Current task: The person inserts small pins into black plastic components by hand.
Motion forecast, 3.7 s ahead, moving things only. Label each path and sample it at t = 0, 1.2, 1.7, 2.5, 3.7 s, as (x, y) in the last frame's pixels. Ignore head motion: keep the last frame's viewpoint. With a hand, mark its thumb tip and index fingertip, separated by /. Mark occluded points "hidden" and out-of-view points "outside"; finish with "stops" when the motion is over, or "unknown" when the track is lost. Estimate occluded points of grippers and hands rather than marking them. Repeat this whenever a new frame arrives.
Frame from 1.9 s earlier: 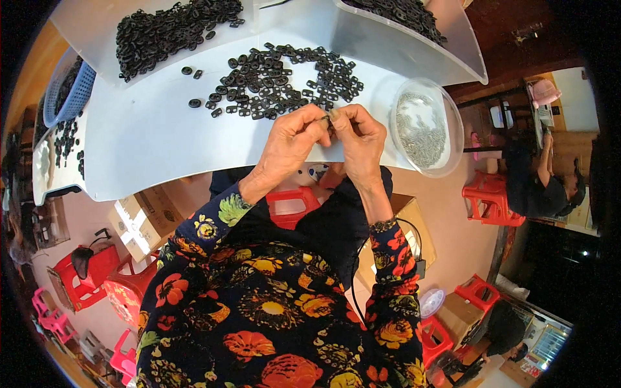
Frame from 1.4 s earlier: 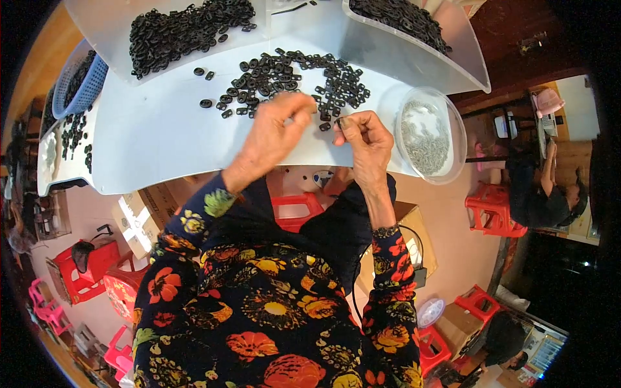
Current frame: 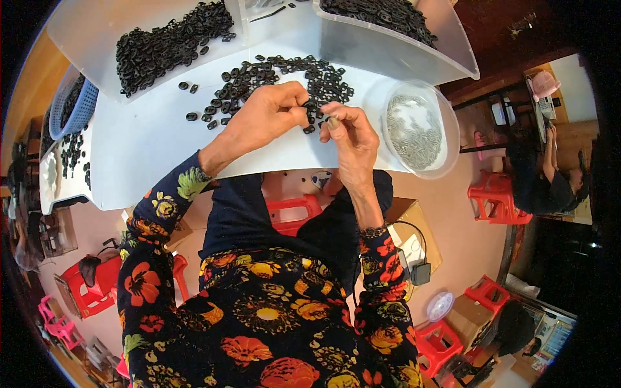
black oval plastic shell: (308, 104) (321, 110) (322, 105) (330, 110) (328, 113)
left hand: (300, 113)/(303, 107) (315, 104)/(319, 104) (315, 103)/(320, 103) (323, 108)/(321, 118) (324, 108)/(314, 124)

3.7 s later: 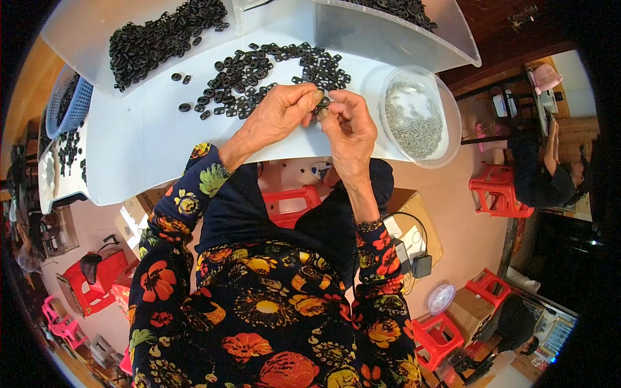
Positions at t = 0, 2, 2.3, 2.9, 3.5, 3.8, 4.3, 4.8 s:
black slotted plastic plate: (324, 105) (325, 98) (323, 101) (325, 106) (323, 111) (324, 113) stops
black oval plastic shell: (324, 101) (324, 96) (323, 99) (324, 105) (323, 111) (324, 113) stops
left hand: (320, 95)/(310, 112) (317, 95)/(312, 107) (315, 98)/(308, 108) (319, 98)/(308, 109) (318, 105)/(308, 112) (318, 107)/(308, 113) stops
right hand: (324, 113)/(332, 96) (327, 109)/(335, 93) (323, 111)/(330, 94) (315, 119)/(325, 94) (315, 121)/(323, 102) (316, 121)/(324, 105) (318, 121)/(325, 108) (318, 122)/(326, 112)

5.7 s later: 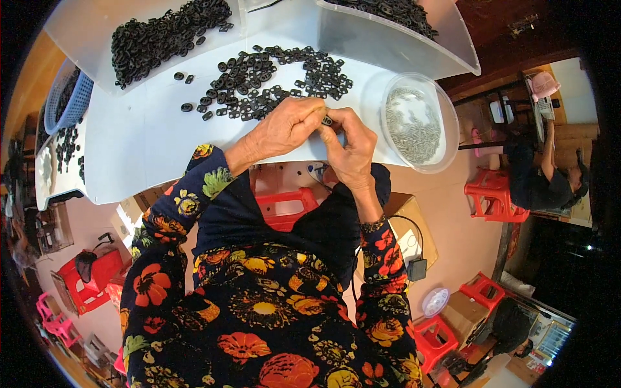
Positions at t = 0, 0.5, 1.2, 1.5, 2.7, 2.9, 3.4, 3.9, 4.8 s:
black oval plastic shell: (327, 120) (326, 115) (291, 83) (280, 74) (284, 81) stops
black slotted plastic plate: hidden hidden hidden hidden hidden hidden (293, 63) (301, 66) (302, 112)
left hand: (322, 113)/(312, 118) (322, 108)/(315, 115) (310, 132)/(299, 142) (311, 132)/(301, 143) (308, 132)/(299, 143) (308, 132)/(299, 142) (311, 132)/(300, 141) (306, 128)/(299, 138) (295, 116)/(303, 113)
right hand: (319, 126)/(328, 114) (327, 117)/(327, 104) (318, 57)/(308, 50) (311, 63)/(297, 58) (304, 76)/(299, 70) (305, 78)/(304, 72) (297, 62)/(297, 57) (296, 71)/(297, 63) (311, 115)/(311, 116)

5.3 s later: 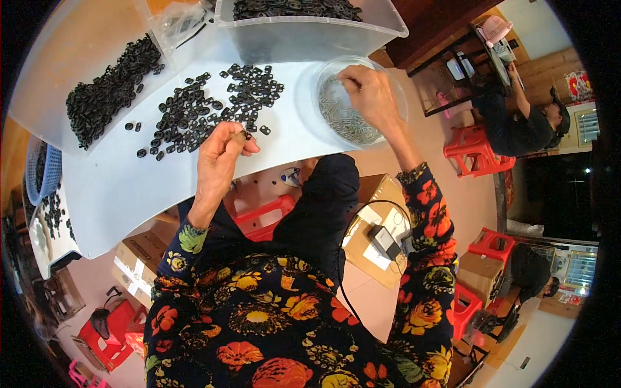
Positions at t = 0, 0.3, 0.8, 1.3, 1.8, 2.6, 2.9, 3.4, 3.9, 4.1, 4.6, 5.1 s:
small silver metal pin: hidden hidden hidden hidden hidden (323, 83) (264, 131) (260, 132) (259, 133) hidden hidden hidden
left hand: (240, 134)/(247, 134) (242, 136)/(249, 135) (245, 139)/(251, 136) (245, 139)/(251, 137) (246, 140)/(251, 138) (247, 139)/(252, 134) (248, 139)/(253, 135) (251, 142)/(254, 140) (252, 140)/(255, 139) (253, 143)/(256, 140) (252, 142)/(254, 138) (246, 141)/(249, 139)
right hand: (344, 79)/(341, 76) (344, 87)/(342, 83) (339, 85)/(343, 85) (338, 86)/(336, 85) (343, 86)/(342, 86) (327, 92)/(324, 82) (271, 135)/(266, 132) (265, 133)/(261, 120) (264, 132)/(261, 130) (262, 131)/(263, 135) (260, 130)/(259, 132) (253, 133)/(255, 133)

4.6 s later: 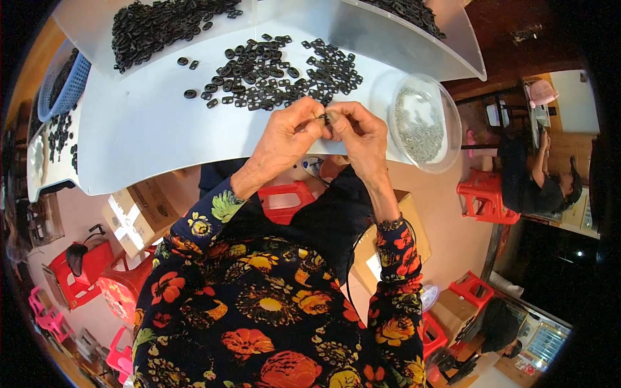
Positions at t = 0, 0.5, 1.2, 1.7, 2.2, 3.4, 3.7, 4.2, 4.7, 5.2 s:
black slotted plastic plate: (326, 118) (323, 113) (331, 113) (337, 113) (345, 109) (333, 109) (333, 108) (339, 105) stops
black oval plastic shell: hidden hidden hidden (321, 87) (332, 98) (329, 108) (327, 110) (331, 106) (335, 103) (339, 100)
left hand: (320, 123)/(323, 119) (316, 119)/(319, 119) (293, 75)/(299, 68) (315, 79)/(327, 82) (328, 104)/(332, 96) (320, 94)/(326, 105) (320, 96)/(327, 107) (318, 91)/(328, 99) (326, 95)/(326, 100) (330, 99)/(326, 105)
right hand: (334, 114)/(331, 115) (327, 114)/(327, 115) (331, 120)/(332, 115) (342, 114)/(340, 112) (350, 110)/(345, 106) (336, 112)/(337, 103) (335, 113)/(340, 106) (339, 111)/(347, 104) stops

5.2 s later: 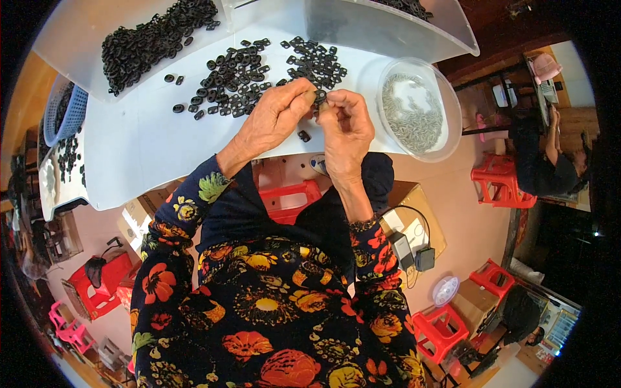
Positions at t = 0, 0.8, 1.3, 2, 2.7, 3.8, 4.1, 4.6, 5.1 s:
black oval plastic shell: (320, 96) (318, 97) (318, 98) (319, 104) (320, 106) (284, 72) (276, 65) (287, 75) (287, 75)
left hand: (309, 96)/(307, 103) (307, 99)/(302, 105) (308, 97)/(299, 106) (310, 102)/(301, 108) (311, 100)/(302, 107) (313, 132)/(304, 134) (316, 136)/(311, 138) (316, 137)/(310, 139) (310, 126)/(307, 127)
right hand: (322, 109)/(329, 96) (321, 107)/(328, 93) (314, 113)/(319, 89) (312, 114)/(318, 96) (309, 114)/(318, 98) (282, 53)/(276, 44) (280, 66)/(276, 57) (291, 58)/(288, 50) (291, 62)/(288, 54)

